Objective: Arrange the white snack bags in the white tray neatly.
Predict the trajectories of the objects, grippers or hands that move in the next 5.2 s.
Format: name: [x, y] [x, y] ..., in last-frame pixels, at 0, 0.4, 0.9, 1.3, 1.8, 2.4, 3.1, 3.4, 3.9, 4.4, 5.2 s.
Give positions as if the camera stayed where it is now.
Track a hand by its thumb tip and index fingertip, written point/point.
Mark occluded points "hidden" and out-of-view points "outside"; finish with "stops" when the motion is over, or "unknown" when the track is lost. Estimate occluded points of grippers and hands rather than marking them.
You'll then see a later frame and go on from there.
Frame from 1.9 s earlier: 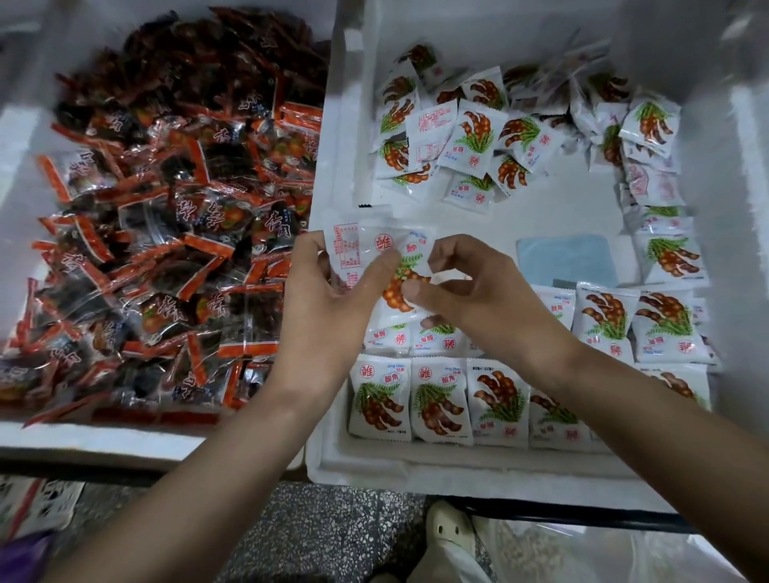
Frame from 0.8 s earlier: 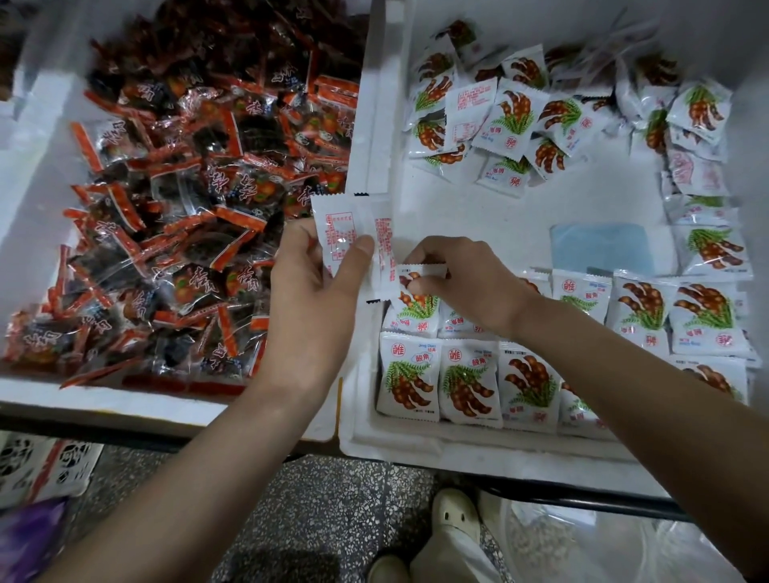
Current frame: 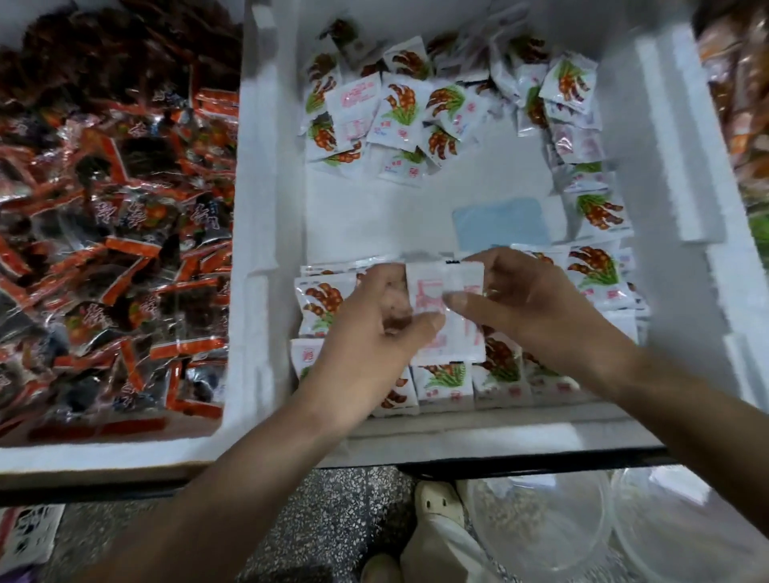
white tamarind snack bag: [446, 310] [505, 363] [509, 362] [505, 355] [501, 366] stops
white tamarind snack bag: hidden hidden hidden hidden hidden hidden [515, 167] [515, 159] [457, 160] [463, 187] [448, 182]
white tamarind snack bag: hidden hidden hidden hidden hidden hidden hidden hidden [542, 140] [530, 167] [478, 194]
left hand: [442, 314]/[436, 280] [470, 363]/[486, 298] [469, 360]/[484, 298] [470, 359]/[485, 297] [468, 360]/[486, 298] [472, 305]/[477, 268] [528, 176]/[509, 124] [525, 183]/[501, 146] [476, 161]/[448, 150] [467, 182]/[477, 184] [497, 206]/[489, 173]
right hand: [444, 296]/[447, 280] [500, 349]/[516, 324] [501, 347]/[503, 320] [537, 381]/[525, 383] [503, 366]/[483, 320] [564, 242]/[571, 196] [553, 167]/[546, 138] [539, 124]/[559, 65] [535, 150]/[537, 112] [548, 142]/[551, 158] [529, 195]/[529, 156]

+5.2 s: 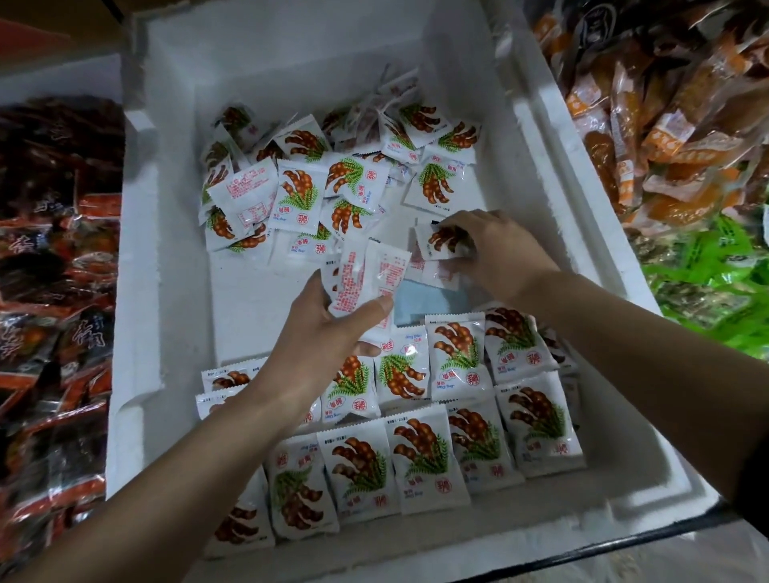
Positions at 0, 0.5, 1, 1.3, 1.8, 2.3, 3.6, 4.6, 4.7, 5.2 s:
white tamarind snack bag: [333, 274] [317, 298] [327, 353] [340, 361] [346, 366] [345, 373] [435, 423] [440, 414] [438, 413] [463, 441]
white tamarind snack bag: [367, 282] [358, 304] [375, 356] [390, 373] [396, 381] [394, 388] [514, 386] [544, 431] [543, 434] [538, 442]
white tamarind snack bag: [442, 238] [428, 262] [496, 406] [510, 354] [484, 401] [493, 409] [480, 432] stops
left hand: [387, 292]/[374, 258] [377, 311]/[358, 279] [392, 369]/[372, 332] [412, 382]/[390, 343] [416, 391]/[396, 352] [413, 397]/[399, 360] [469, 427]/[451, 418] [464, 425]/[463, 388] [459, 431]/[460, 390] [476, 463]/[458, 410]
right hand: [441, 258]/[435, 218] [422, 249]/[442, 257] [484, 407]/[520, 405] [503, 384]/[519, 380] [488, 428]/[483, 353] [487, 409]/[493, 403] [523, 357]/[537, 366] [558, 426]/[514, 361] [550, 428]/[505, 363] [464, 431]/[469, 403]

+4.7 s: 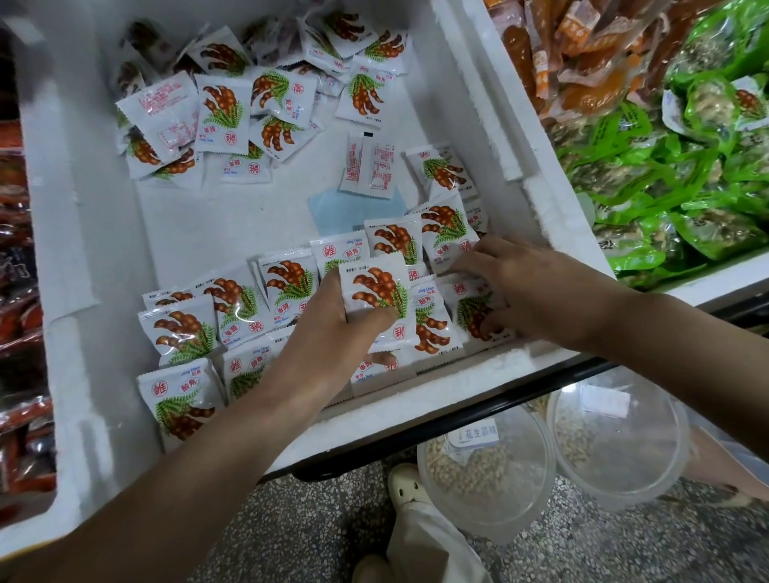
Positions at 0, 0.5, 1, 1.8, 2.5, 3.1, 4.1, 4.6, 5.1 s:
white tamarind snack bag: [377, 299] [397, 313] [309, 247] [226, 302] stops
white tamarind snack bag: [222, 113] [222, 113] [222, 113] [222, 113] [222, 113] [282, 149] [233, 206] [256, 259] [284, 282]
white tamarind snack bag: [161, 113] [161, 113] [161, 113] [161, 113] [161, 113] [228, 139] [199, 206] [202, 245] [180, 270]
left hand: [395, 308]/[396, 275] [410, 329]/[389, 283] [232, 325]/[236, 284] [126, 324]/[141, 308] [172, 171]/[139, 103] [228, 162]/[213, 142] [209, 176]/[233, 165] [253, 226]/[257, 211] [191, 249]/[180, 221]
right hand: [483, 307]/[439, 254] [394, 295]/[401, 279] [308, 224]/[335, 239] [213, 274]/[219, 258] [270, 163]/[266, 101] [272, 164]/[262, 111] [237, 196]/[216, 163] [244, 245]/[284, 244] [281, 263]/[311, 265]

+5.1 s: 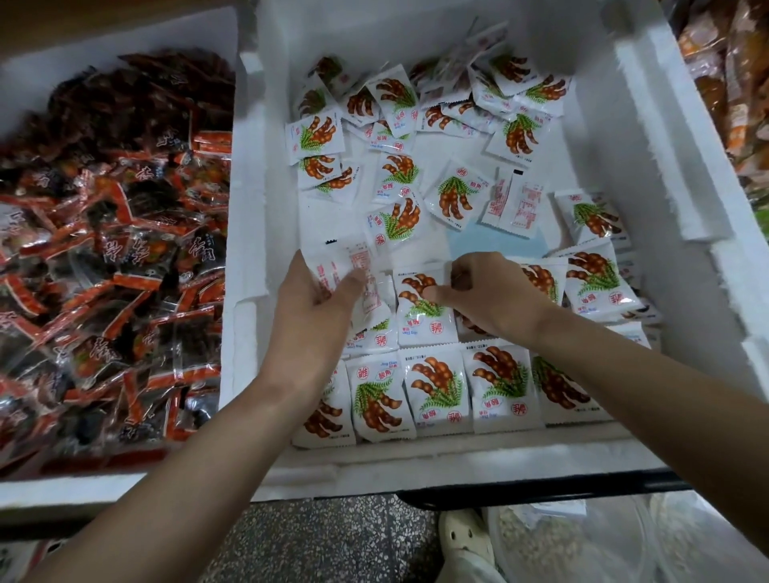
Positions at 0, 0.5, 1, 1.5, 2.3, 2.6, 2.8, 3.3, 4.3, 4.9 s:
white tamarind snack bag: [348, 279] [415, 299] [461, 285] [505, 247] [480, 304] stops
white tamarind snack bag: [395, 221] [395, 221] [395, 221] [395, 221] [395, 221] [395, 221] [401, 224] [412, 195] [527, 256] [562, 286]
white tamarind snack bag: [457, 196] [457, 196] [457, 196] [457, 196] [457, 196] [457, 196] [452, 198] [488, 175] [612, 283] [612, 267]
left hand: [361, 261]/[357, 236] [395, 273]/[404, 245] [472, 294]/[485, 277] [454, 277]/[455, 256] [436, 305]/[427, 268] [414, 221]/[400, 186] [414, 236]/[390, 197] [423, 202]/[413, 179] [540, 270]/[525, 226] [578, 308]/[581, 236]
right hand: [421, 285]/[443, 290] [423, 277]/[416, 247] [486, 250]/[494, 259] [526, 219]/[524, 237] [479, 256]/[468, 226] [468, 203]/[468, 147] [452, 214]/[437, 144] [475, 176]/[497, 150] [585, 217]/[564, 184] [619, 248]/[621, 207]

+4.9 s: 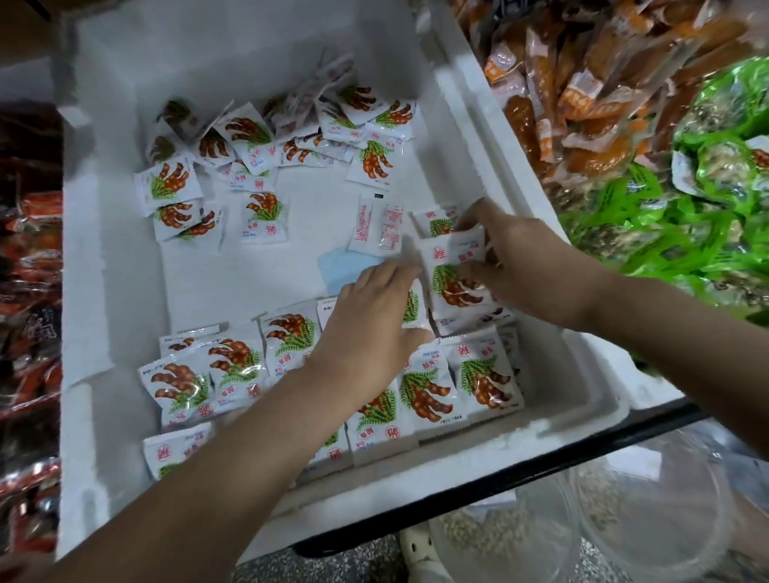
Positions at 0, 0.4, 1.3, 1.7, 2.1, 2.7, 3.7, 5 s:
white tamarind snack bag: [412, 307] [412, 311] [395, 310] stops
white tamarind snack bag: [457, 280] [451, 299] [456, 303] [456, 303] [456, 303] [456, 303] hidden hidden
white tamarind snack bag: [377, 225] [377, 225] [377, 225] [381, 224] [372, 198] [407, 258] [339, 303] [447, 342]
white tamarind snack bag: [437, 222] [437, 222] [437, 222] [447, 235] [426, 184] [473, 258] [460, 311] [453, 302]
white tamarind snack bag: hidden hidden hidden hidden hidden [506, 215] [389, 281] [519, 362]
left hand: [434, 324]/[427, 255] [433, 321]/[422, 251] [424, 298]/[415, 245] [389, 227]/[353, 199] [377, 208]/[363, 197] [462, 247]/[459, 262] [402, 308]/[391, 280] [500, 361]/[489, 343]
right hand: [455, 263]/[452, 226] [442, 289]/[413, 232] [438, 269]/[403, 210] [438, 238]/[416, 189] [416, 176]/[412, 143] [457, 240]/[457, 225] [460, 334]/[410, 252] [517, 389]/[502, 319]

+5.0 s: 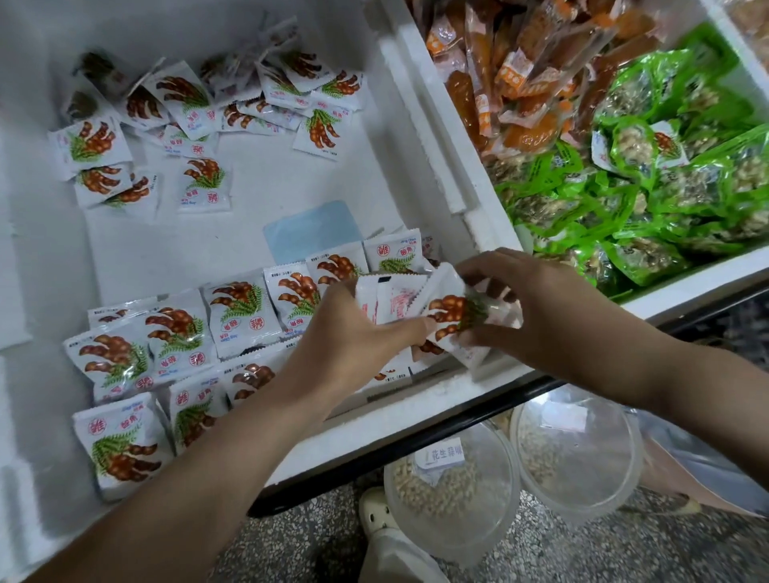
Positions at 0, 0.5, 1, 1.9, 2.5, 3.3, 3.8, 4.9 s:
white tamarind snack bag: [390, 301] [354, 318] [384, 334] [410, 336] [408, 354] [408, 345] stops
white tamarind snack bag: [204, 183] [204, 183] [204, 183] [204, 183] [204, 183] [204, 183] [204, 183] [234, 188]
white tamarind snack bag: [321, 131] [321, 131] [321, 131] [321, 131] [321, 131] [321, 131] [321, 131] [249, 159]
left hand: [437, 312]/[427, 297] [372, 291]/[376, 288] [386, 312]/[386, 304] [401, 365]/[404, 344] [408, 375]/[420, 325] [412, 344]/[415, 316] [222, 228]/[210, 186] [201, 146]/[254, 161]
right hand: [454, 339]/[440, 276] [435, 314]/[417, 280] [452, 297]/[450, 252] [472, 332]/[451, 275] [432, 263]/[413, 259] [441, 269]/[434, 259] [303, 194]/[293, 141] [248, 173]/[249, 166]

